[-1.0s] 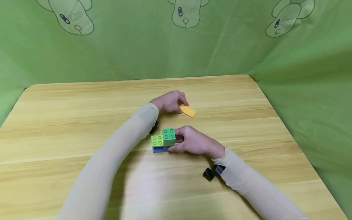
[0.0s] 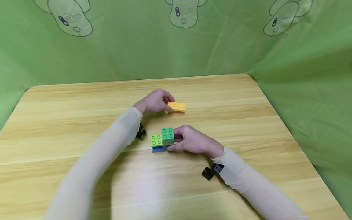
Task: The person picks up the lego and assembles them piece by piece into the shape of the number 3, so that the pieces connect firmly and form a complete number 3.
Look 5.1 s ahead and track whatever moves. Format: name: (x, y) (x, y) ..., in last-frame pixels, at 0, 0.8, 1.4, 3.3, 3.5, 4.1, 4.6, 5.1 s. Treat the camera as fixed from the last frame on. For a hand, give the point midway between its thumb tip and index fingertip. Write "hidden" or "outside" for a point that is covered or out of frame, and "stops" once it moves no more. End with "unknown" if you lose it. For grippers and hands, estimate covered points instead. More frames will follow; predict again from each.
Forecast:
yellow flat lego plate: (177, 107) (161, 108) (158, 110) (149, 112) (148, 113) (149, 114) (148, 115) (148, 117)
left hand: (182, 106) (168, 109) (165, 111) (155, 114) (154, 114) (154, 116) (153, 117) (153, 119)

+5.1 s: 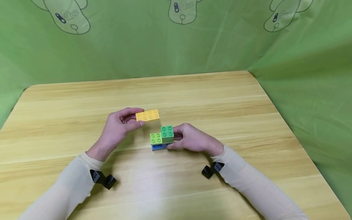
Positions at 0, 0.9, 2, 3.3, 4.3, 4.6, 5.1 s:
yellow flat lego plate: (147, 116) (146, 118) (153, 123) (161, 130) stops
left hand: (152, 117) (151, 120) (158, 124) (166, 131) stops

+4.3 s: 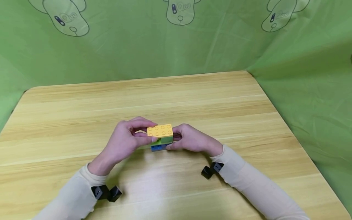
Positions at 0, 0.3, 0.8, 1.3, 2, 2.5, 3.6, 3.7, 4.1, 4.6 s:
yellow flat lego plate: (160, 131) (160, 131) (160, 131) (160, 131) (160, 131) (160, 131) (159, 128) (159, 124) (158, 111) hidden
green and blue lego stack: (162, 142) (162, 143) (162, 143) (162, 144) (162, 144) (162, 144) (161, 142) (160, 140) (161, 132) hidden
left hand: (166, 133) (166, 133) (166, 133) (166, 134) (166, 134) (165, 134) (162, 137) (162, 135) (161, 125) unknown
right hand: (173, 143) (173, 142) (175, 132) (175, 131) (175, 131) (175, 131) (175, 126) (175, 123) (176, 112) unknown

